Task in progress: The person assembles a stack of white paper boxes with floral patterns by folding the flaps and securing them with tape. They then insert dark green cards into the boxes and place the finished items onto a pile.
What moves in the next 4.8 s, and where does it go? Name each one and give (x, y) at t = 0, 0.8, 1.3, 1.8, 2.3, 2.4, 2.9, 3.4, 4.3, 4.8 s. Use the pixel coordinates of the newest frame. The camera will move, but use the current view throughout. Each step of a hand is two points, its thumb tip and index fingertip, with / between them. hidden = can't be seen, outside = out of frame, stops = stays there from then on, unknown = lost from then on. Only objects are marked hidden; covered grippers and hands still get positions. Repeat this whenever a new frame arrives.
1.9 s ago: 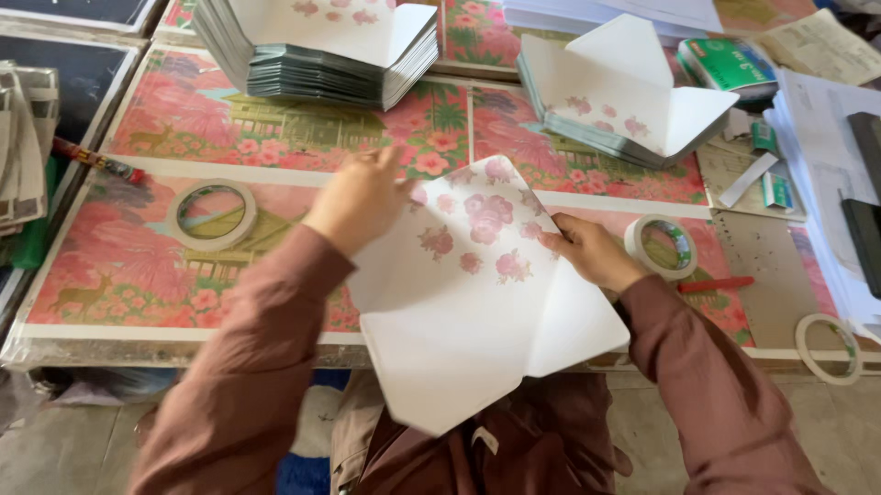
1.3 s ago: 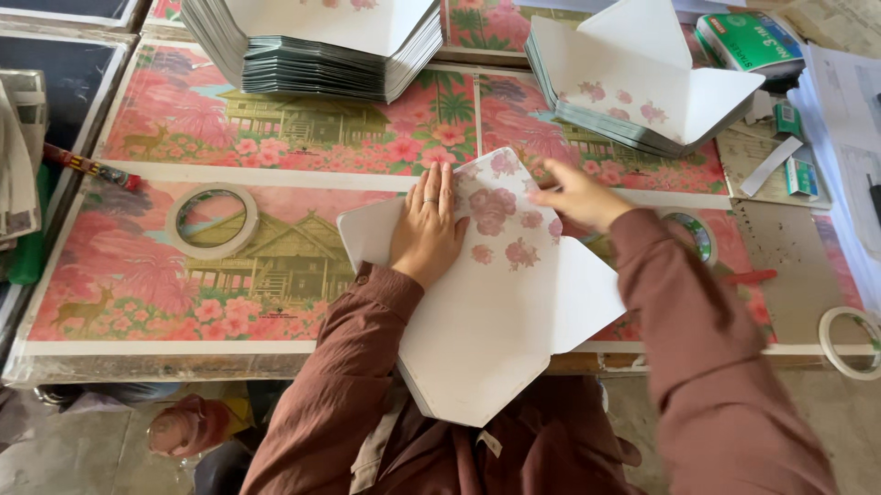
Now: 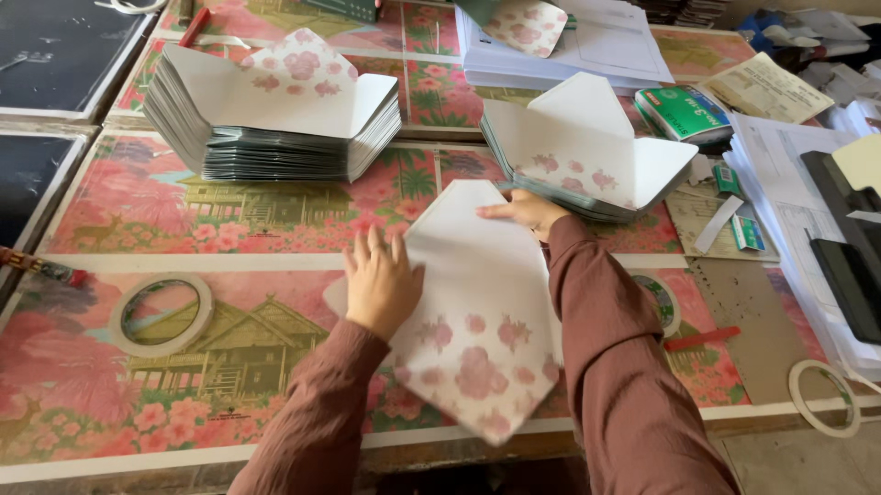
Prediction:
stack of white floral envelope blanks: (468, 305) (468, 339) (474, 353) (444, 267) (446, 261) (447, 260) (449, 262) (449, 267) (457, 285) (458, 292)
left hand: (421, 272)/(395, 234) (453, 297)/(416, 244) (457, 315)/(429, 270) (437, 246)/(412, 196) (429, 240)/(407, 206) (429, 242)/(406, 209) (429, 230)/(411, 197) (433, 248)/(412, 215) (450, 259)/(424, 216) (453, 272)/(426, 228)
right hand: (475, 214)/(476, 205) (469, 218)/(478, 226) (477, 226)/(475, 223) (453, 154)/(464, 140) (465, 209)/(472, 195) (466, 212)/(473, 197) stops

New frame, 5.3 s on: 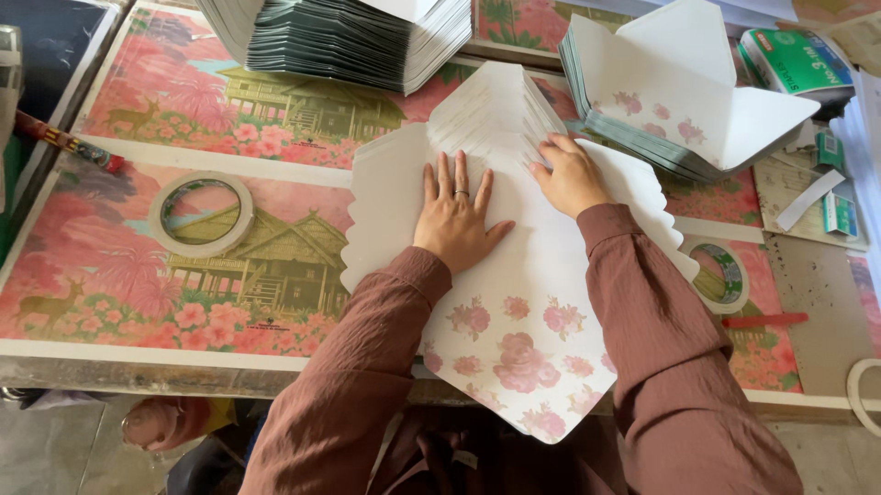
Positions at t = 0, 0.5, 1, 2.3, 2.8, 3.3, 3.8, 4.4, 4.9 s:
stack of white floral envelope blanks: (509, 247) (514, 253) (507, 265) (493, 277) (495, 284) (501, 230) stops
smaller stack of creased green-backed floral envelopes: (677, 96) (677, 96) (677, 96) (677, 96) (677, 96) (677, 96) (681, 96) (770, 77) (793, 127)
left hand: (515, 225)/(488, 173) (517, 234)/(490, 180) (518, 246)/(491, 189) (519, 277)/(499, 215) (515, 283)/(492, 220) (509, 229)/(491, 170) (510, 234)/(493, 173) (507, 227)/(490, 168) (505, 231)/(485, 173)
right hand: (534, 167)/(539, 148) (531, 162)/(540, 140) (530, 148)/(540, 132) (528, 144)/(537, 137) (586, 157)/(600, 141) (674, 105)/(662, 83) (744, 134)/(740, 158) (879, 104)/outside (636, 40)/(626, 40)

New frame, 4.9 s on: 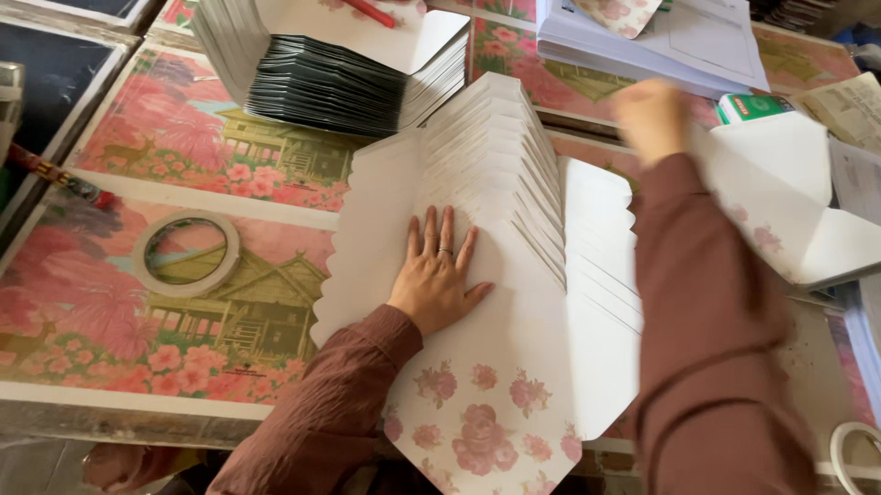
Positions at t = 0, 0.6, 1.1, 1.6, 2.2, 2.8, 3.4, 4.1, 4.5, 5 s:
stack of white floral envelope blanks: (482, 282) (523, 287) (521, 291) (521, 297) (520, 296) (521, 300) (520, 301) (517, 308) (517, 312) (525, 309)
left hand: (491, 284)/(474, 226) (534, 291)/(518, 232) (537, 289)/(519, 231) (538, 314)/(520, 251) (536, 324)/(518, 259) (534, 335)/(518, 269) (535, 340)/(518, 274) (532, 353)/(519, 286) (531, 364)/(516, 297) (530, 372)/(514, 301)
right hand: (622, 105)/(613, 103) (558, 161)/(585, 150) (550, 159)/(575, 151) (552, 175)/(573, 166) (559, 173)/(577, 168) (560, 168)/(577, 161) (558, 164)/(579, 152) (560, 163)/(577, 151) (558, 166)/(572, 165) (636, 185)/(648, 173)

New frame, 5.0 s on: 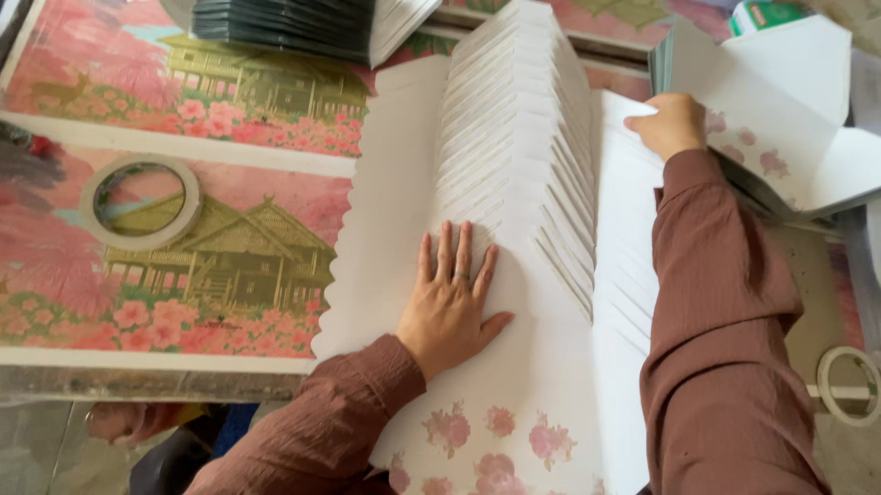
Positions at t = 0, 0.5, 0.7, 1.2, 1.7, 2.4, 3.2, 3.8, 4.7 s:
stack of white floral envelope blanks: (509, 258) (505, 239) (504, 239) (502, 241) (506, 240) (506, 255) stops
left hand: (512, 322)/(494, 249) (514, 294)/(495, 225) (514, 293)/(494, 225) (514, 302)/(495, 230) (514, 301)/(495, 233) (502, 314)/(488, 258) (40, 184)/outside (10, 256)/outside (243, 176)/(219, 142)
right hand: (629, 120)/(642, 107) (536, 97)/(559, 87) (534, 99)/(560, 88) (534, 95)/(560, 85) (581, 78)/(601, 57) (520, 212)/(533, 181) (527, 209)/(532, 181) (525, 208)/(532, 177) (533, 211)/(540, 182)

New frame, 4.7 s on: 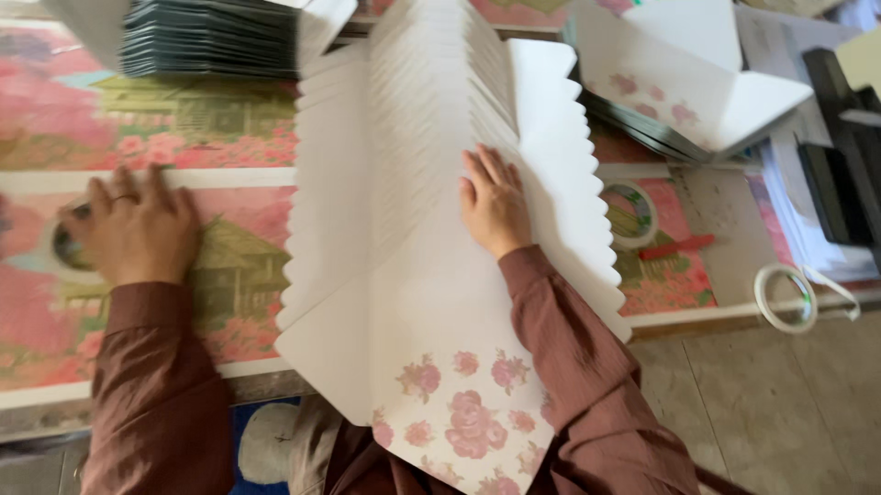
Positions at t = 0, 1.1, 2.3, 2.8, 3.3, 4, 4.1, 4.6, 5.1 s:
black and yellow patterned utility knife: hidden hidden hidden (430, 101) (449, 170) (474, 155) (469, 160) (484, 165) (440, 253)
left hand: (172, 192)/(142, 163) (150, 214)/(144, 255) (289, 47)/(275, 12) (396, 106)/(402, 14) (438, 154)/(439, 155) (491, 302)/(495, 260) (489, 302)/(495, 260) (486, 302)/(489, 268) (476, 295)/(476, 295)
right hand: (463, 178)/(464, 151) (461, 174)/(464, 148) (459, 176)/(460, 149) (463, 174)/(464, 146) (471, 186)/(452, 144) (472, 177)/(488, 157) (469, 183)/(484, 162) (476, 174)/(479, 144) (438, 261)/(422, 228)

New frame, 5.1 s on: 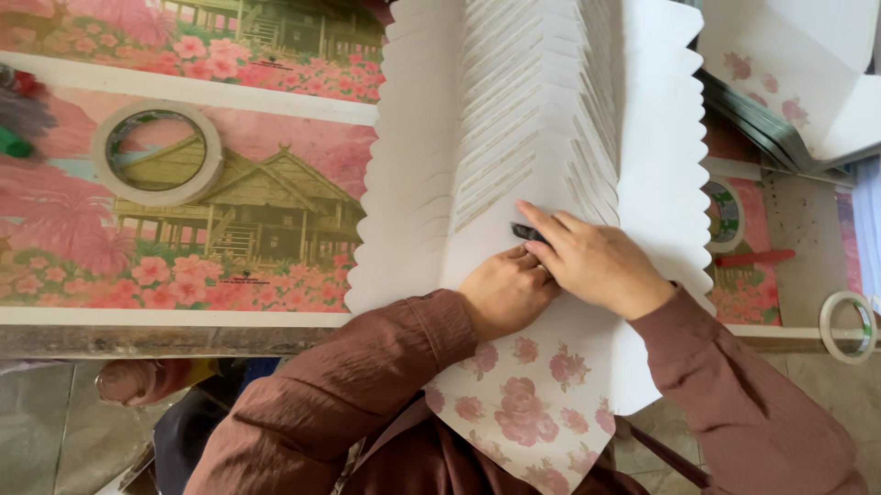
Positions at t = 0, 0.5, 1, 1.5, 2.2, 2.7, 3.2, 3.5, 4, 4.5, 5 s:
bunch of white tape backing strips: hidden (612, 67) (487, 121) (529, 80) (518, 43) outside (556, 134) (604, 248) (624, 167) (609, 159) (615, 81)
left hand: (551, 283)/(549, 283) (559, 288)/(560, 226) (546, 252)/(554, 227) (531, 230)/(540, 176) (541, 223)/(544, 171) (540, 223)/(545, 168) (540, 226)/(546, 172) (543, 235)/(549, 179) (542, 227)/(544, 178) stops
right hand: (532, 244)/(517, 204) (649, 21)/outside (503, 108)/(477, 83) (518, 109)/(490, 76) (524, 54)/(494, 22) outside outside (607, 266)/(601, 238) (613, 184)/(613, 159) (591, 174)/(597, 151) (591, 101)/(591, 96)

